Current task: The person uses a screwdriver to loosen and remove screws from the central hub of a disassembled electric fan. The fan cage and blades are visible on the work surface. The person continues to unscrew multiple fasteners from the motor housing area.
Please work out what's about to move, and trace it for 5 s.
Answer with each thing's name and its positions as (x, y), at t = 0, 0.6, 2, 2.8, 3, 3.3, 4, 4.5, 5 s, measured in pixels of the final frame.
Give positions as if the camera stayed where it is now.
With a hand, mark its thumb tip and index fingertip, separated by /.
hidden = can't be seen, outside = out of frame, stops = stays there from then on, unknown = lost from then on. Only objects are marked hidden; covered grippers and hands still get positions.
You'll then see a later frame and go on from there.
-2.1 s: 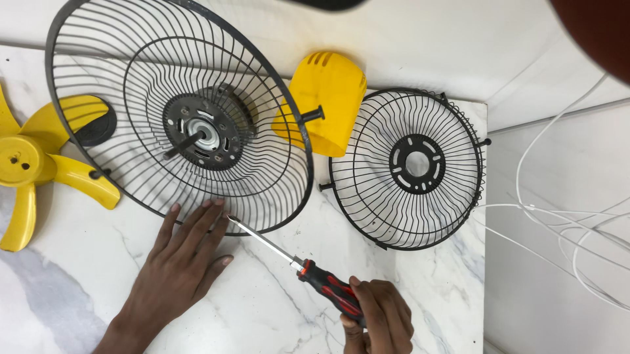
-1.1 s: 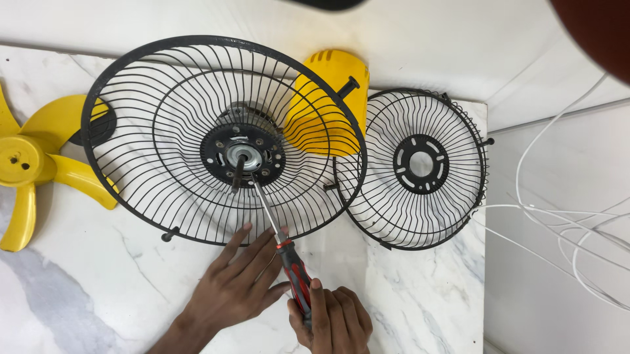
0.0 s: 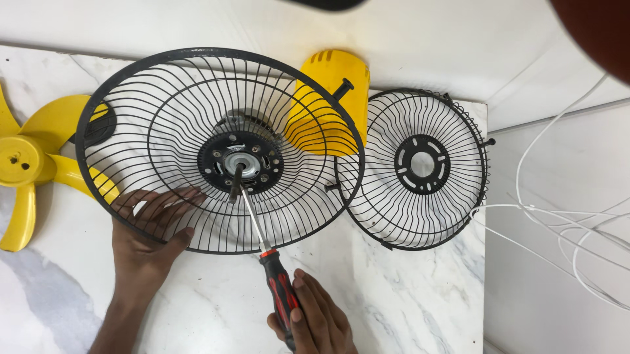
red and black screwdriver: (272, 264) (276, 270) (276, 268) (285, 266) (281, 270) (278, 270) (273, 272) (275, 268) (264, 271)
black wire fan cage with motor: (231, 155) (246, 160) (246, 160) (246, 162) (245, 162) (243, 161) stops
left hand: (191, 231)/(160, 191) (203, 232)/(169, 188) (203, 239)/(172, 184) (210, 246)/(175, 188) (210, 247)/(175, 191) (211, 249)/(180, 192) (213, 247)/(179, 190) (208, 247)/(188, 199) (206, 245)/(185, 201)
right hand: (270, 314)/(293, 303) (273, 326)/(290, 320) (274, 317)/(283, 315) (284, 313)/(295, 306) (274, 318)/(298, 301) (280, 314)/(283, 311) (268, 318)/(282, 316) (274, 312)/(288, 311) (271, 326)/(286, 297)

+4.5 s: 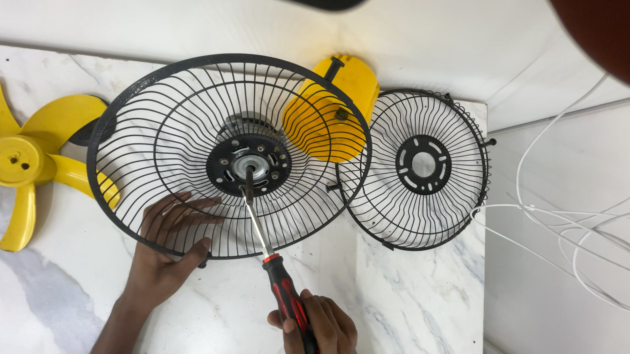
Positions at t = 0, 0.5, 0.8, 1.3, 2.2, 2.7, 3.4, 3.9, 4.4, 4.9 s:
red and black screwdriver: (275, 267) (264, 271) (264, 269) (261, 270) (261, 257) (272, 255) (277, 254) stops
black wire fan cage with motor: (240, 159) (238, 158) (238, 157) (238, 155) (245, 140) (247, 140) (244, 141) stops
left hand: (207, 247)/(187, 199) (205, 245)/(183, 200) (206, 245)/(201, 209) (204, 242)/(211, 216) (207, 220)/(157, 180) (210, 233)/(165, 176) (210, 235)/(162, 175) (216, 241)/(167, 178) (214, 244)/(164, 177) (207, 241)/(168, 180)
right hand: (274, 312)/(288, 311) (270, 326)/(285, 297) (271, 321)/(288, 298) (265, 325)/(280, 297) (240, 302)/(260, 301) (259, 295)/(277, 294) (276, 294)/(288, 295) (282, 292)/(290, 295) (270, 302)/(276, 307) (273, 302)/(287, 301)

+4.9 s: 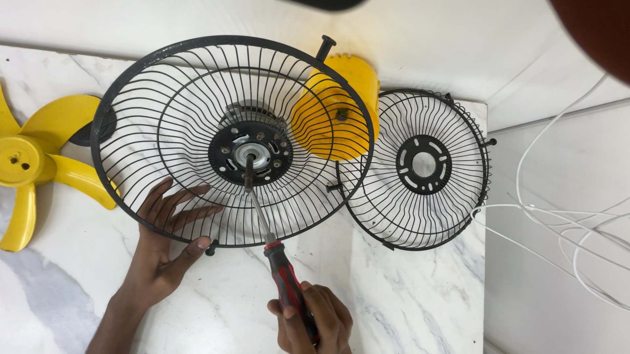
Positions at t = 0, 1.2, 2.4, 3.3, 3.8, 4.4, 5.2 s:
left hand: (207, 242)/(169, 181) (209, 241)/(170, 182) (209, 245)/(185, 195) (209, 246)/(171, 188) (209, 245)/(174, 189) (210, 246)/(178, 190) (218, 239)/(198, 208)
right hand: (273, 303)/(287, 302) (273, 306)/(289, 310) (278, 308)/(288, 311) (279, 303)/(283, 307) (268, 312)/(278, 316) (287, 296)/(304, 294) (281, 298)/(299, 296)

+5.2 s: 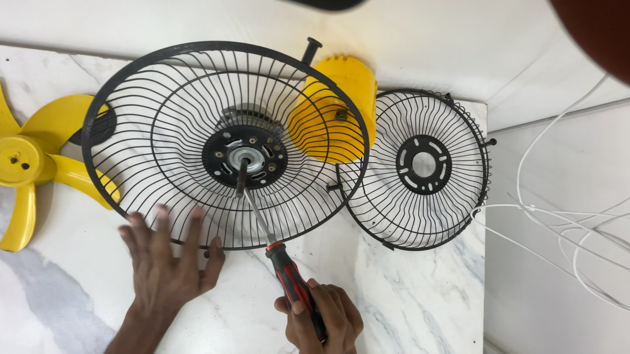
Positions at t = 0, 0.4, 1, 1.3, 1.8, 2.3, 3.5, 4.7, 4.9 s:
red and black screwdriver: (280, 258) (271, 259) (264, 260) (266, 258) (261, 258) (272, 254) (268, 253) stops
left hand: (218, 237)/(198, 206) (245, 251)/(251, 226) (246, 253)/(262, 223) (248, 253)/(263, 223) (253, 257)/(276, 223) (260, 258)/(276, 223) stops
right hand: (281, 297)/(298, 295) (265, 304)/(291, 294) (261, 309)/(285, 292) (268, 303)/(276, 300) (254, 307)/(259, 308) (267, 303)/(288, 296) (272, 297)/(281, 295) (263, 303)/(287, 297) (265, 298)/(274, 298)

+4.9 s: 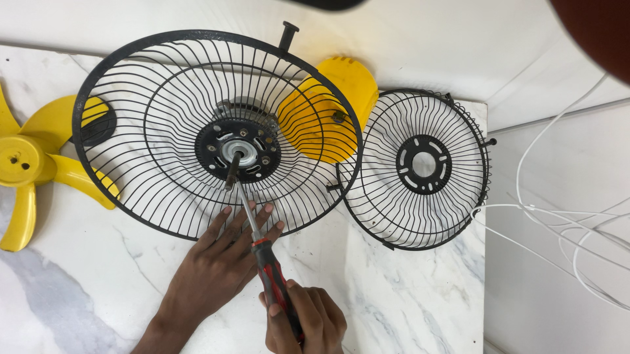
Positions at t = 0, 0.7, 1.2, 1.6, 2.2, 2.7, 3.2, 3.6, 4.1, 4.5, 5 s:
red and black screwdriver: (265, 256) (272, 252) (260, 256) (304, 264) (293, 269) (295, 270) (293, 271) (294, 271) (294, 268) (298, 265) (303, 265)
black wire fan cage with motor: (228, 144) (228, 142) (231, 142) (229, 164) stops
left hand: (263, 260)/(278, 225) (261, 258)/(276, 223) (261, 257)/(278, 221) (271, 264)/(264, 234) (267, 261)/(274, 236) (276, 262)/(273, 239) (277, 260)/(274, 237) (273, 260)/(275, 239) (273, 258)/(274, 238) stops
right hand: (266, 298)/(274, 298) (266, 296)/(300, 281) (248, 308)/(270, 298) (304, 308)/(337, 305) (284, 325)/(316, 316) (285, 324)/(315, 316) (283, 328)/(312, 316) (289, 314)/(300, 313) (292, 314)/(318, 300) (291, 316)/(305, 308) (299, 321)/(322, 309)

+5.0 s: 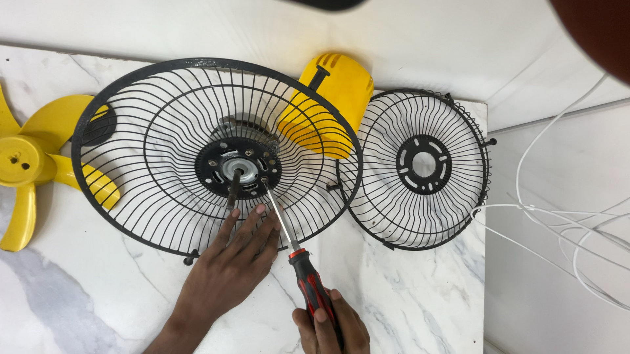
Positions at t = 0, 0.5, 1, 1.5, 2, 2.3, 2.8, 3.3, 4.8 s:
red and black screwdriver: (302, 264) (316, 252) (339, 243) (334, 242) (357, 241) (347, 241) (344, 240) (344, 240) (301, 264)
left hand: (269, 255)/(270, 233) (270, 258)/(272, 231) (271, 257)/(271, 232) (270, 257)/(270, 231) (252, 213)/(271, 189) (255, 198)/(264, 178) (249, 190)/(244, 185) (256, 195)/(259, 177) (255, 229)/(255, 208)
right hand: (298, 319)/(321, 307) (326, 295)/(351, 286) (372, 271)/(383, 263) (365, 270)/(376, 262) (385, 275)/(400, 268) (371, 271)/(387, 268) (368, 272)/(384, 268) (367, 272)/(384, 268) (301, 311)/(313, 307)

